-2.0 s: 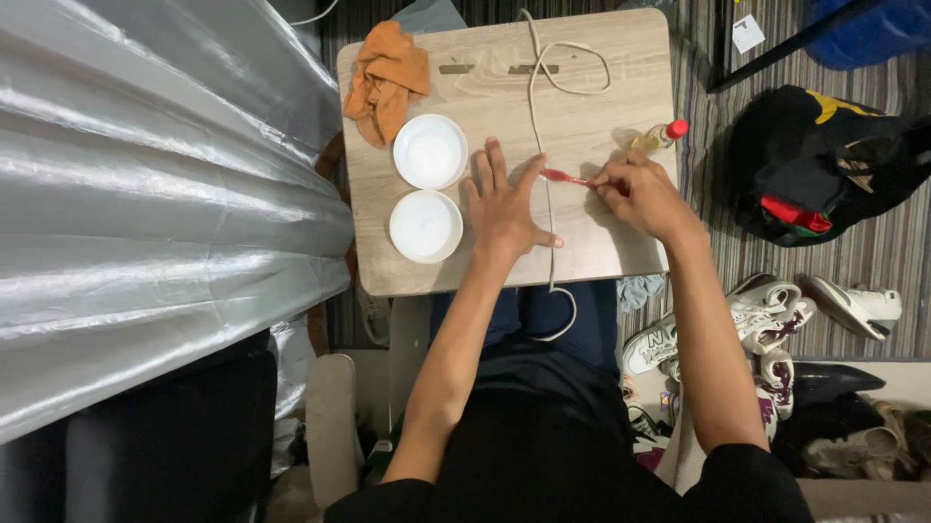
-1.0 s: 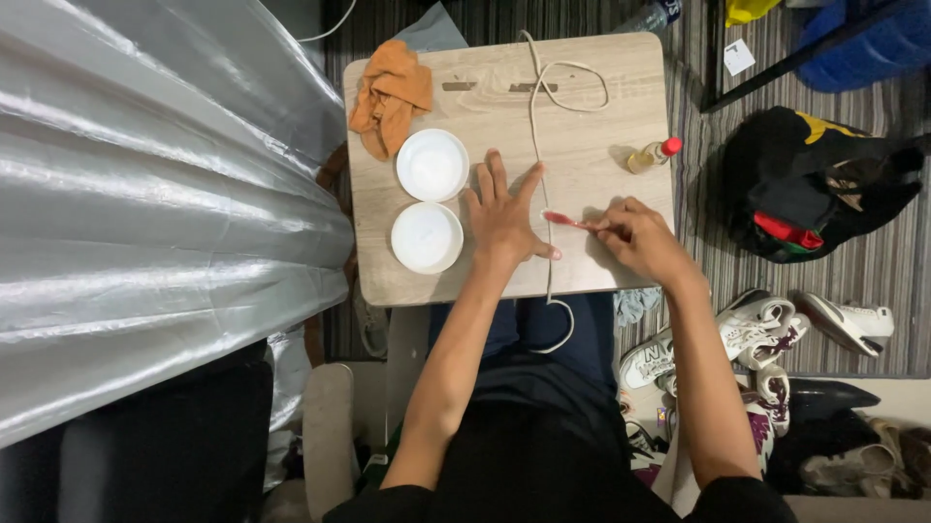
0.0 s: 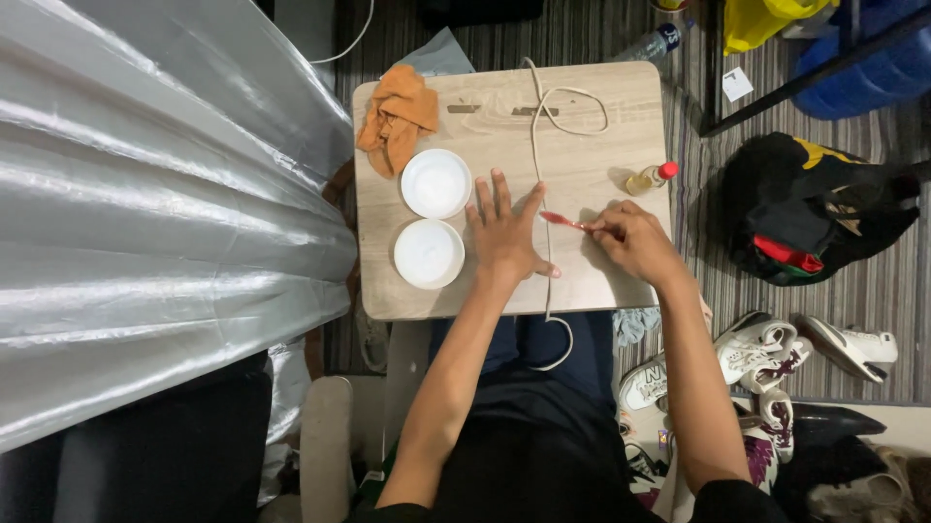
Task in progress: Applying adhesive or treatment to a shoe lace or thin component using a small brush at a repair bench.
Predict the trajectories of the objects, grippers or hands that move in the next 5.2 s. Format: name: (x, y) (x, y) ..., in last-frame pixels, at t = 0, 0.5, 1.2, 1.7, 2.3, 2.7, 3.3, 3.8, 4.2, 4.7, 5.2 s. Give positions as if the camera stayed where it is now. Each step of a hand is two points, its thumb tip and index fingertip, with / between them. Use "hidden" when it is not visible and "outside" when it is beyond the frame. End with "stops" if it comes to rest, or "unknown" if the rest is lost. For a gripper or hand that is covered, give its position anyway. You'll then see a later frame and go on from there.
red toothbrush: (577, 225) (580, 253) (578, 253) (574, 242) (577, 231) (575, 220) (574, 221) (578, 233) (580, 239) (583, 243) (583, 231)
right hand: (596, 237)/(589, 230) (598, 263)/(591, 260) (596, 264)/(588, 261) (591, 253)/(583, 249) (591, 244)/(585, 237) (588, 232)/(582, 228) (589, 232)/(583, 230) (597, 240)/(590, 241) (602, 248)/(594, 252) (605, 252)/(598, 254) (600, 240)/(594, 241)

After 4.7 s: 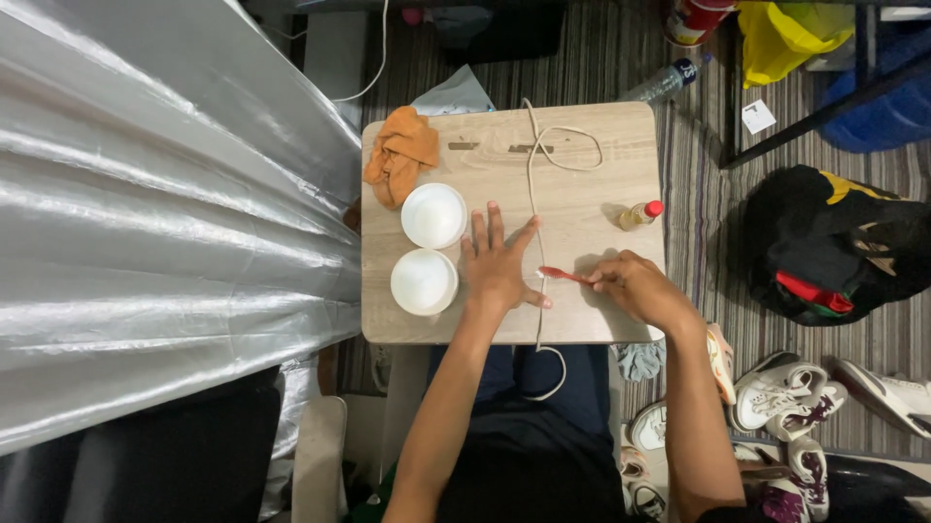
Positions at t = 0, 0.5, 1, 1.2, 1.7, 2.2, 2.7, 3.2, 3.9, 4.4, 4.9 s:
red toothbrush: (575, 278) (575, 265) (570, 249) (574, 268) (575, 260) (573, 253) (571, 245) (572, 245) (575, 259) (573, 250) (573, 244)
right hand: (596, 287)/(589, 289) (592, 275)/(586, 276) (589, 260)/(583, 262) (596, 279)/(588, 282) (591, 270)/(586, 272) (587, 266)/(583, 266) (590, 258)/(584, 256) (589, 259)/(584, 256) (592, 270)/(588, 267) (588, 263)/(584, 262) (589, 259)/(585, 255)

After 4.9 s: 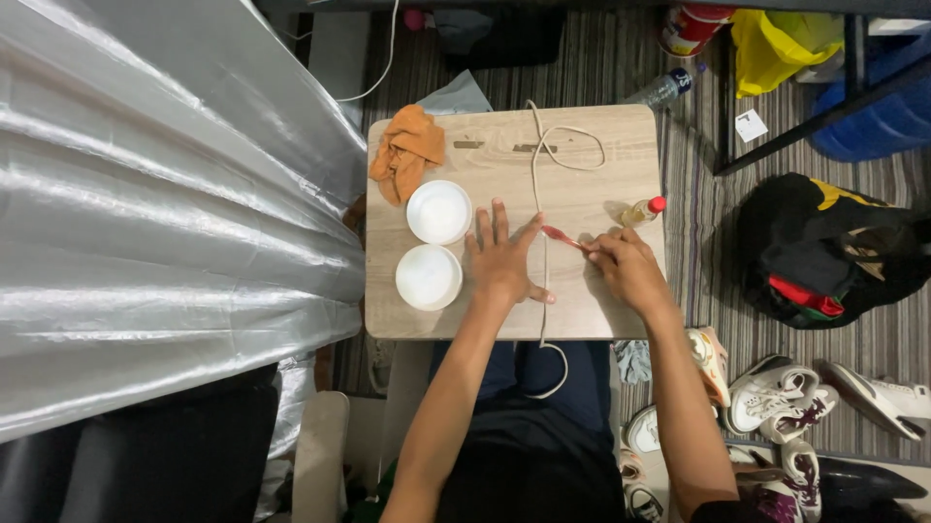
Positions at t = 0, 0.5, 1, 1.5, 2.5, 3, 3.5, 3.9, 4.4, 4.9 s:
red toothbrush: (575, 243) (578, 256) (579, 255) (577, 259) (579, 261) (575, 259) (578, 263) (578, 265) (578, 277) (573, 272)
left hand: (551, 305)/(538, 215) (551, 304)/(538, 215) (551, 304)/(538, 215) (551, 304)/(538, 215) (549, 304)/(538, 215) (550, 305)/(540, 215) (549, 304)/(539, 215) (548, 304)/(539, 214) (551, 303)/(538, 215) (562, 287)/(537, 221)
right hand: (591, 257)/(586, 253) (595, 267)/(589, 265) (596, 267)/(590, 262) (597, 269)/(591, 267) (595, 271)/(590, 270) (593, 269)/(589, 269) (595, 273)/(589, 274) (596, 278)/(590, 275) (597, 287)/(591, 285) (585, 289)/(580, 283)

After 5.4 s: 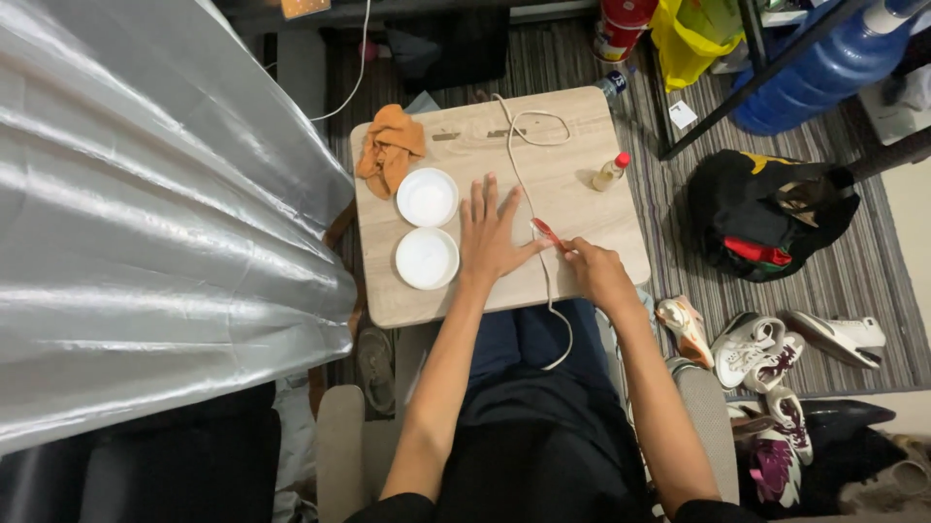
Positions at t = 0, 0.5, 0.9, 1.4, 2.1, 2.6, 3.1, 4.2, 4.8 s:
red toothbrush: (557, 241) (556, 245) (560, 254) (556, 236) (555, 244) (554, 241) (557, 252) (548, 223) (567, 234)
left hand: (553, 245)/(519, 189) (550, 251)/(529, 193) (546, 262)/(528, 194) stops

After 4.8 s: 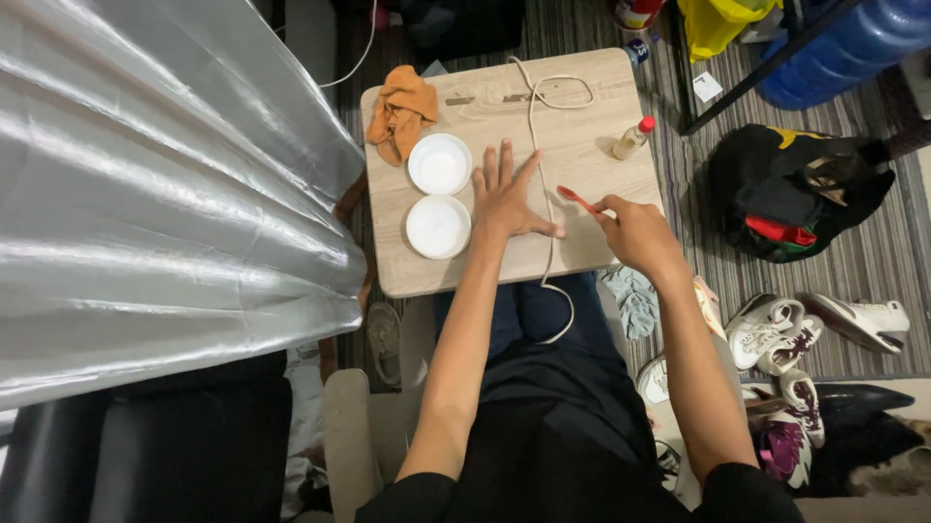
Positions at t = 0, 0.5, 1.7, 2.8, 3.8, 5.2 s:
red toothbrush: (586, 205) (577, 223) (564, 217) (566, 218) (555, 198) (557, 200)
right hand: (603, 219)/(597, 215) (592, 235)/(586, 232) (579, 232)/(578, 229) (580, 235)/(578, 231) (568, 215)/(566, 209) (569, 215)/(565, 212)

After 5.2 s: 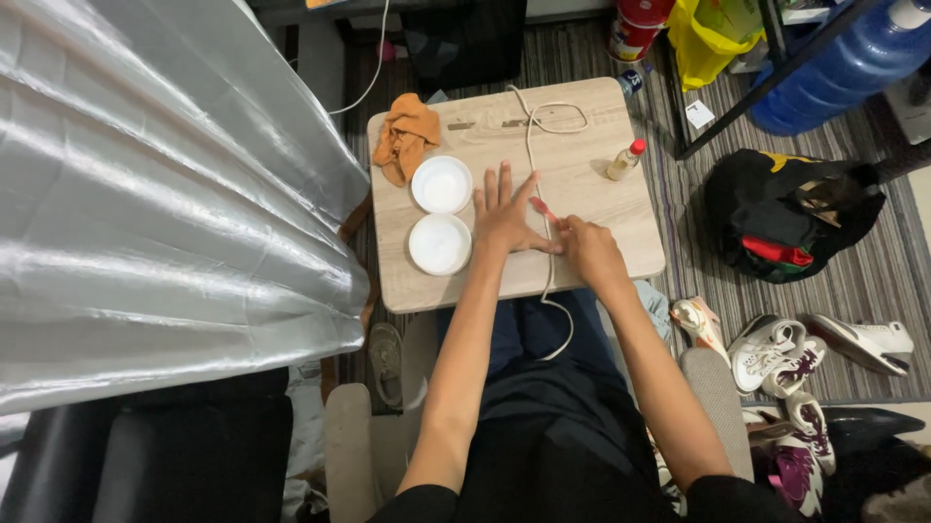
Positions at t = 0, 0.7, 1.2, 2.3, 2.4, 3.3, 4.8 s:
left hand: (556, 254)/(535, 171) (557, 256)/(533, 172) (559, 256)/(535, 173) (700, 268)/(747, 214) (700, 232)/(742, 174) (595, 144)/(604, 112) (558, 241)/(545, 193)

